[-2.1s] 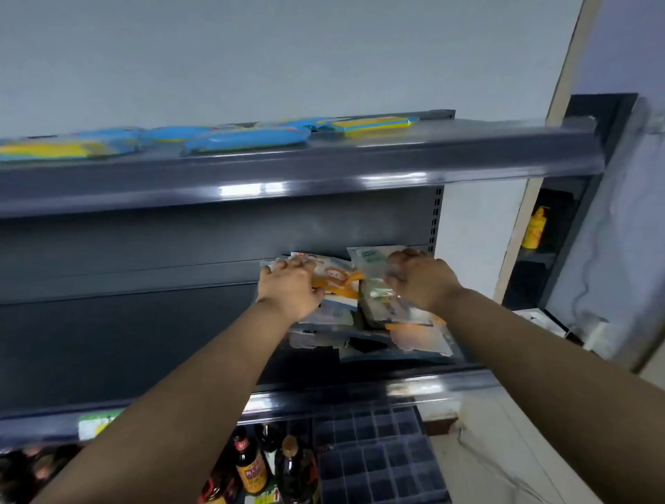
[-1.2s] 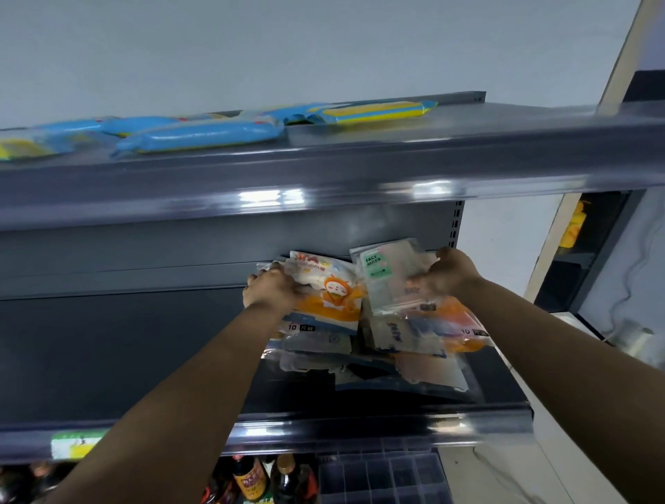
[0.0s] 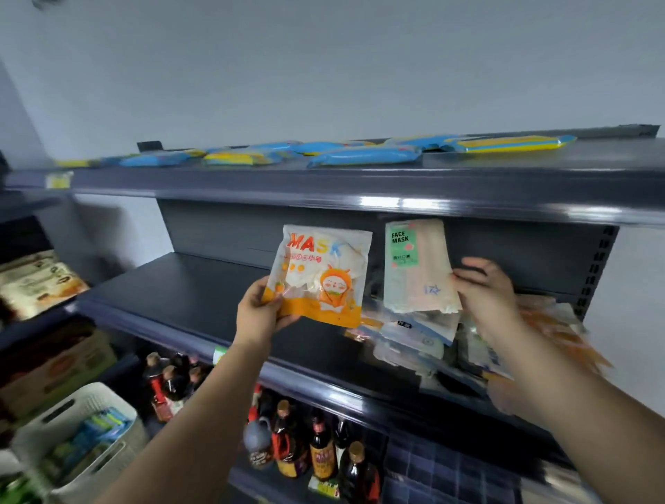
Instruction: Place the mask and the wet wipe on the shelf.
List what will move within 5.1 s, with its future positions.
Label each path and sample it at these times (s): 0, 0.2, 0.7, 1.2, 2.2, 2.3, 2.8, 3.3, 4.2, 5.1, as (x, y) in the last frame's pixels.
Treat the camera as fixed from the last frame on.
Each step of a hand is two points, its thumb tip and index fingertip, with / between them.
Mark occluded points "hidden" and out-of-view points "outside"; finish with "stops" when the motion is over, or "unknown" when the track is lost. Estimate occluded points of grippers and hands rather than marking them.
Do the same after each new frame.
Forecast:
orange cartoon mask pack: (320, 275) (267, 281) (101, 315) (32, 328) (132, 279) (137, 276) (155, 284) (168, 277) (163, 273) (163, 273)
beige face mask pack with green label: (418, 266) (360, 269) (208, 291) (143, 301) (198, 277) (201, 277) (191, 289) (214, 283) stops
left hand: (280, 295)/(282, 281) (226, 305)/(226, 290) (37, 343)/(37, 328) outside (99, 280)/(98, 278) (104, 276)/(104, 274) (125, 285)/(128, 268) (148, 287)/(159, 270) (181, 275)/(195, 258) (320, 302)/(337, 280)
right hand: (448, 278)/(459, 260) (385, 279)/(396, 260) (223, 301)/(237, 282) (152, 310)/(168, 291) (194, 280)/(209, 270) (194, 280)/(210, 269) (166, 289)/(183, 273) (178, 293)/(195, 280) (197, 280)/(218, 273) (350, 338)/(380, 317)

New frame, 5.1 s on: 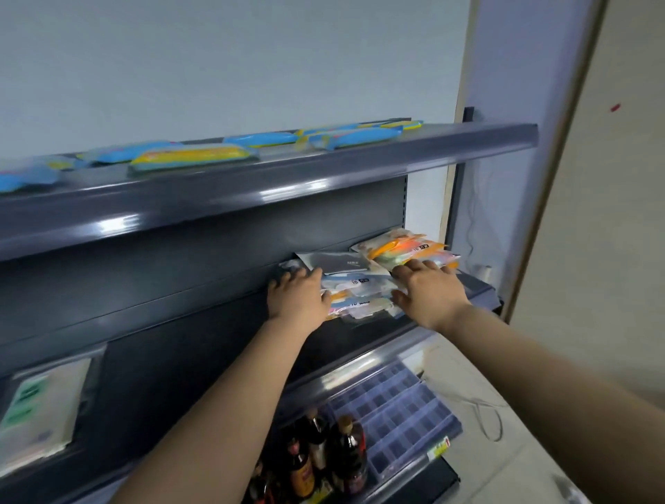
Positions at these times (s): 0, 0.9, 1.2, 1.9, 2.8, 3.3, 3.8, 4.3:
black mask pack: (341, 267) (348, 264) (348, 264) (345, 263) (234, 335) (138, 407) (178, 368) (187, 356)
orange rabbit mask pack: (393, 246) (388, 240) (392, 240) (390, 241) (319, 243) (240, 281) (201, 269) (167, 274)
left hand: (327, 288)/(319, 265) (335, 259)/(314, 250) (340, 260)/(306, 255) (324, 264)/(305, 261) (190, 392)/(177, 370) (66, 492)/(55, 446) (140, 413)/(123, 384) (152, 389)/(136, 392)
right hand: (391, 288)/(391, 265) (401, 235)/(399, 227) (400, 233)/(404, 229) (395, 240)/(393, 236) (336, 253)/(331, 232) (269, 290)/(261, 270) (228, 275)/(223, 258) (192, 279)/(190, 263)

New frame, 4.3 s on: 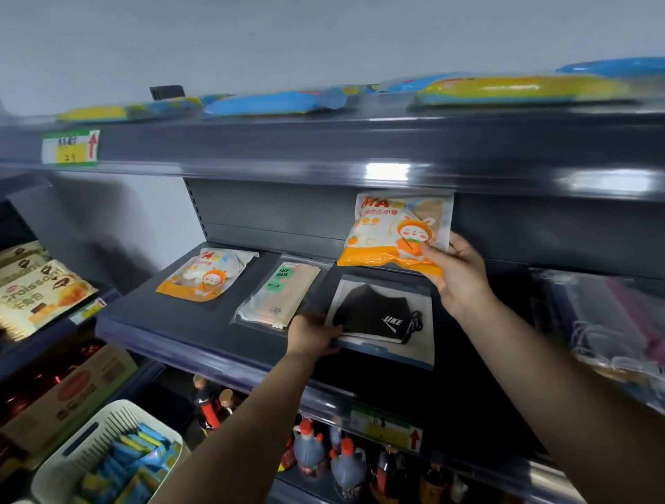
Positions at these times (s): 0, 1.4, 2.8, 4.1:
orange rabbit mask pack: (397, 233) (205, 266) hidden hidden
left hand: (343, 329)/(333, 321) (173, 285)/(174, 270) (514, 398)/(520, 346) (644, 339)/(593, 305)
right hand: (417, 248)/(423, 229) (190, 286)/(216, 264) (602, 465)/(637, 415) outside

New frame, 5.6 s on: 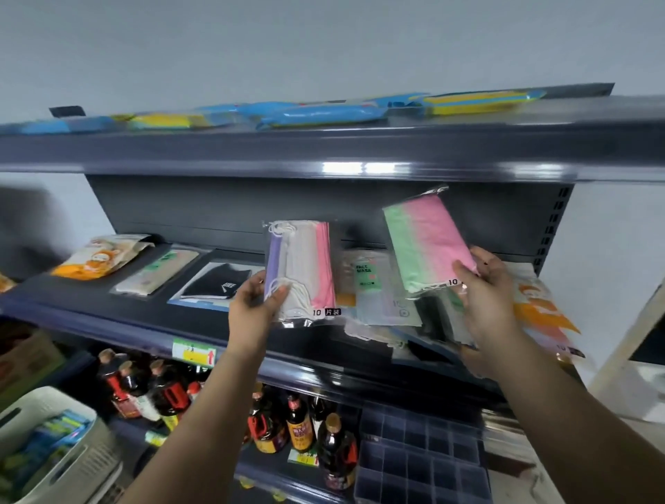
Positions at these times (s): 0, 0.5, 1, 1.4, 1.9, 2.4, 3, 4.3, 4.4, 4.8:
purple, white and pink mask pack: (301, 270) (179, 283) (123, 297) (160, 289) (191, 271) (192, 253) (211, 247) (262, 279) (262, 277) (266, 286)
green and pink mask pack: (428, 243) (280, 249) (234, 264) (264, 282) (263, 282) (281, 284) (275, 279) hidden hidden hidden
left hand: (285, 287)/(277, 274) (164, 301)/(157, 290) (104, 311)/(100, 302) (140, 301)/(140, 292) (177, 284)/(168, 275) (175, 262)/(175, 257) (192, 255)/(193, 248) (251, 282)/(259, 265) (264, 279)/(271, 258) (315, 302)/(326, 284)
right hand: (452, 266)/(464, 249) (304, 261)/(317, 244) (245, 277)/(265, 264) (263, 289)/(289, 277) (239, 305)/(260, 304) (223, 307)/(233, 291) (256, 295)/(263, 299) (273, 285)/(290, 267) (285, 281)/(301, 256) (356, 311)/(376, 287)

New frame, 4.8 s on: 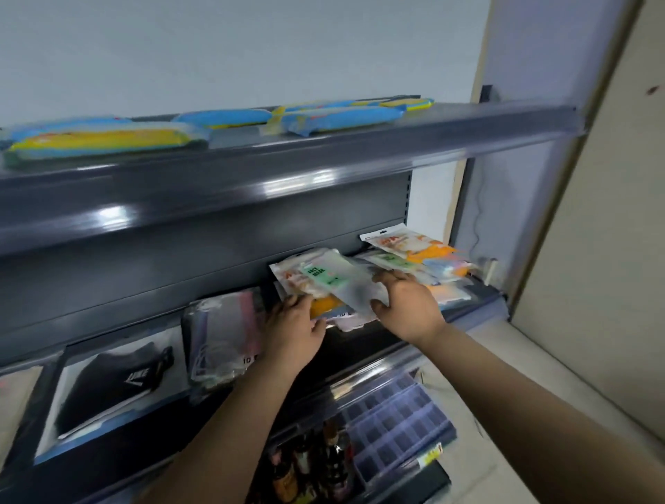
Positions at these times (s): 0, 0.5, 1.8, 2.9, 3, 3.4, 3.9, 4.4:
white face mask pack with green label: (345, 281) (345, 281) (345, 272) (304, 298) (280, 320) (181, 405) outside outside
orange mask pack with hang tab: (410, 246) (422, 238) (425, 239) (377, 235) (355, 248) (296, 292) (157, 371) outside
left hand: (323, 313)/(315, 294) (352, 281)/(337, 266) (342, 284)/(326, 279) (303, 325)/(282, 322) (281, 353)/(258, 350) (169, 454)/(140, 459) outside outside
right hand: (372, 298)/(370, 272) (433, 260)/(430, 242) (431, 251)/(437, 228) (403, 242)/(401, 223) (384, 255)/(382, 233) (330, 298)/(326, 272) (193, 384)/(200, 342) (26, 459)/(46, 404)

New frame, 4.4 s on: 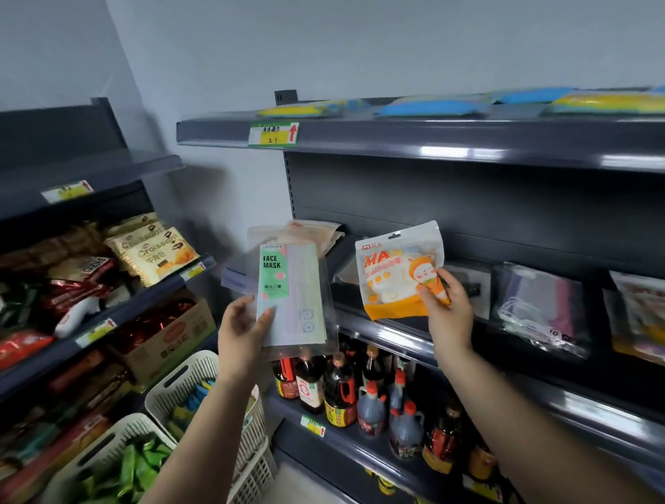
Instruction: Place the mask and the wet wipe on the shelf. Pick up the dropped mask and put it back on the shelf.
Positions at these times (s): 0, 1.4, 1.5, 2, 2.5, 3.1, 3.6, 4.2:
white face mask pack with green label: (291, 294) (250, 224) (255, 221) (342, 226) (361, 257) hidden hidden hidden
orange mask pack with hang tab: (402, 271) (319, 242) (321, 244) (314, 239) (314, 239) hidden hidden hidden
left hand: (272, 308)/(259, 300) (236, 230)/(231, 225) (241, 226)/(236, 221) (319, 234)/(323, 226) (351, 271)/(357, 265) (632, 460)/(655, 439) outside outside
right hand: (420, 287)/(434, 267) (315, 238)/(332, 227) (316, 238)/(333, 228) (341, 247)/(368, 236) (389, 279)/(396, 264) outside outside outside

